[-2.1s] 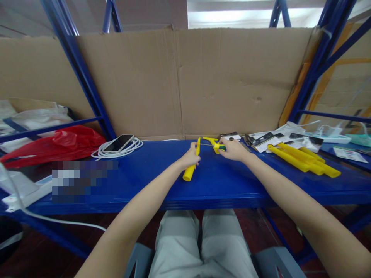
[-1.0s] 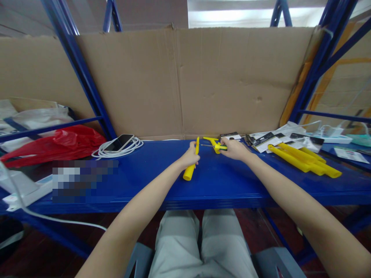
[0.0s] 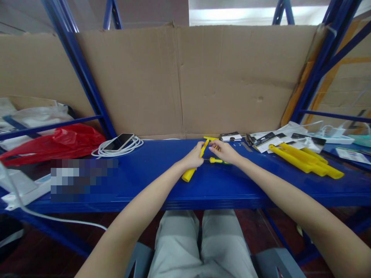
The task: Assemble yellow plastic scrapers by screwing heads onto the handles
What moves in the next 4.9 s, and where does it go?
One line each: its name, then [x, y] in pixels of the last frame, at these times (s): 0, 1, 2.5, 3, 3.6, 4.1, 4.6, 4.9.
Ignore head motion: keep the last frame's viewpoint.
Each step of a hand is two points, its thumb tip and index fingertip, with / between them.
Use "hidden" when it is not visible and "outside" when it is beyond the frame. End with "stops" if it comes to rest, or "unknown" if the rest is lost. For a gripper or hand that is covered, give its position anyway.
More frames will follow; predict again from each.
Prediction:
yellow plastic scraper handle: [194, 164] [194, 162] [216, 150] [230, 145] [192, 146] [202, 147] [205, 148] [207, 148]
left hand: [201, 161]/[206, 144] [202, 158]/[205, 143] [225, 147]/[223, 136] [239, 143]/[243, 141] [201, 140]/[200, 122] [197, 152]/[213, 146] [200, 155]/[216, 148] [200, 155]/[217, 148]
right hand: [209, 148]/[207, 145] [212, 146]/[213, 147] [248, 135]/[245, 136] [256, 131]/[253, 131] [238, 150]/[229, 150] [241, 149]/[234, 145] [218, 147]/[218, 150] [220, 145]/[220, 147]

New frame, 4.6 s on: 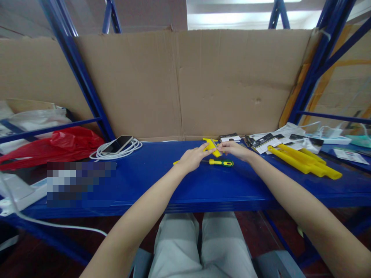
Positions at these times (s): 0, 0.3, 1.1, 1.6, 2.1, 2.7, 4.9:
yellow plastic scraper handle: [204, 150] [206, 149] [209, 149] [209, 149] [209, 149] [208, 147] [215, 146]
yellow plastic scraper head plate: hidden hidden [218, 147] hidden hidden [226, 128] hidden
left hand: [199, 156]/[215, 150] [200, 156]/[216, 150] [198, 159]/[215, 150] [198, 160]/[214, 150] [198, 159]/[216, 149] [198, 160]/[215, 145] [190, 136]/[192, 134]
right hand: [217, 148]/[217, 151] [219, 147]/[219, 149] [221, 147]/[222, 149] [247, 146]/[250, 149] unknown

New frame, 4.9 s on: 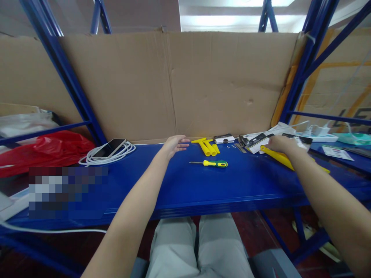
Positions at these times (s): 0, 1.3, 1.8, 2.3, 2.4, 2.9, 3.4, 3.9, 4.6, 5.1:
yellow plastic scraper handle: hidden [216, 151] [206, 152] [204, 143] [204, 143] [165, 146] [176, 151] stops
black and white packaging card: hidden [197, 129] [193, 125] [192, 127] [192, 127] [204, 128] [224, 135] [221, 139] [218, 139] [218, 138]
left hand: [184, 137]/[187, 136] [199, 133]/[200, 131] [195, 131]/[199, 130] [188, 125]/[193, 126] [185, 123]/[192, 125] [163, 137]/[157, 134] [179, 141]/[179, 138] stops
right hand: [264, 146]/[269, 144] [203, 135]/[199, 128] [200, 134]/[205, 122] [204, 130]/[206, 132] [204, 130]/[207, 132] [216, 126]/[219, 124] [230, 133]/[232, 131] [226, 137]/[228, 133] [222, 138]/[221, 137] [221, 136]/[219, 136]

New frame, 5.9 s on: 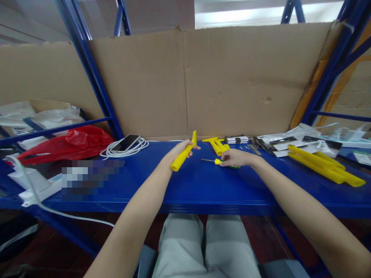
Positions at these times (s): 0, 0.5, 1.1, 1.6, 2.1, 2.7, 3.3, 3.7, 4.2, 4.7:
yellow and green screwdriver: [220, 162] [220, 152] [220, 152] [220, 152] [220, 151] stops
yellow plastic scraper handle: [184, 155] [186, 157] [188, 157] [188, 158] [189, 158] [191, 159] stops
left hand: [192, 145]/[199, 145] [195, 146]/[200, 150] [196, 146]/[201, 149] [196, 145]/[202, 149] [197, 146]/[202, 149] [199, 145]/[201, 149] stops
right hand: [220, 165]/[224, 165] [221, 156]/[223, 153] [220, 156]/[224, 153] [221, 155]/[224, 152] [222, 154]/[222, 151] [224, 149]/[224, 147] [221, 149]/[224, 147] [225, 151]/[224, 143] [226, 152]/[226, 147] [226, 152]/[226, 146]

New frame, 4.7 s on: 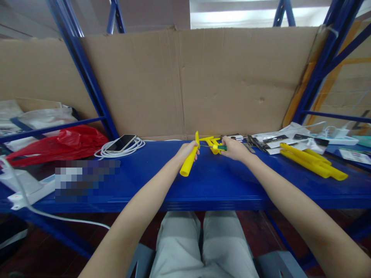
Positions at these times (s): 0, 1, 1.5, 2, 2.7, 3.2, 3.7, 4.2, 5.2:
yellow and green screwdriver: [217, 147] [217, 147] [217, 148] [217, 147] [217, 147] [217, 149] [218, 149] [212, 159] [210, 161]
yellow plastic scraper handle: [190, 159] [189, 159] [189, 158] [189, 158] [189, 159] [190, 159] [190, 159] [191, 159] [196, 164]
left hand: [197, 145]/[199, 149] [196, 145]/[198, 150] [196, 144]/[198, 148] [196, 144]/[198, 148] [196, 144]/[198, 148] [196, 145]/[198, 148] [196, 145]/[198, 149] [197, 145]/[199, 149] [207, 151]/[208, 155]
right hand: [221, 151]/[221, 145] [223, 151]/[221, 145] [222, 152]/[221, 147] [222, 151]/[221, 145] [221, 151]/[220, 147] [220, 153]/[220, 150] [221, 152]/[222, 147] [216, 162]/[216, 157] [212, 152]/[212, 153]

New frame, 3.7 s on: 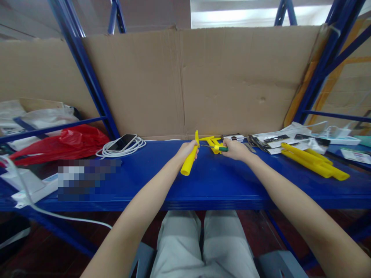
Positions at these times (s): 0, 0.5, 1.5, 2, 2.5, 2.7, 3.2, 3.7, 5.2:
yellow and green screwdriver: [219, 148] [213, 159] stops
yellow plastic scraper handle: [191, 158] [191, 159] [197, 163] [195, 161] [196, 160] [198, 160] [230, 150] [222, 148] [189, 157]
left hand: [197, 145]/[199, 148] [198, 145]/[200, 148] [208, 151]/[209, 155] [203, 146]/[204, 151] [203, 145]/[204, 149] [206, 145]/[207, 149] [233, 138]/[239, 143] [225, 137]/[231, 139] [195, 146]/[192, 138]
right hand: [222, 152]/[223, 147] [216, 162]/[217, 157] [213, 151]/[212, 153] [241, 145]/[241, 148] [245, 148]/[244, 149] [244, 147]/[244, 148] [251, 140]/[249, 141] [243, 144]/[239, 145] [241, 149]/[234, 144]

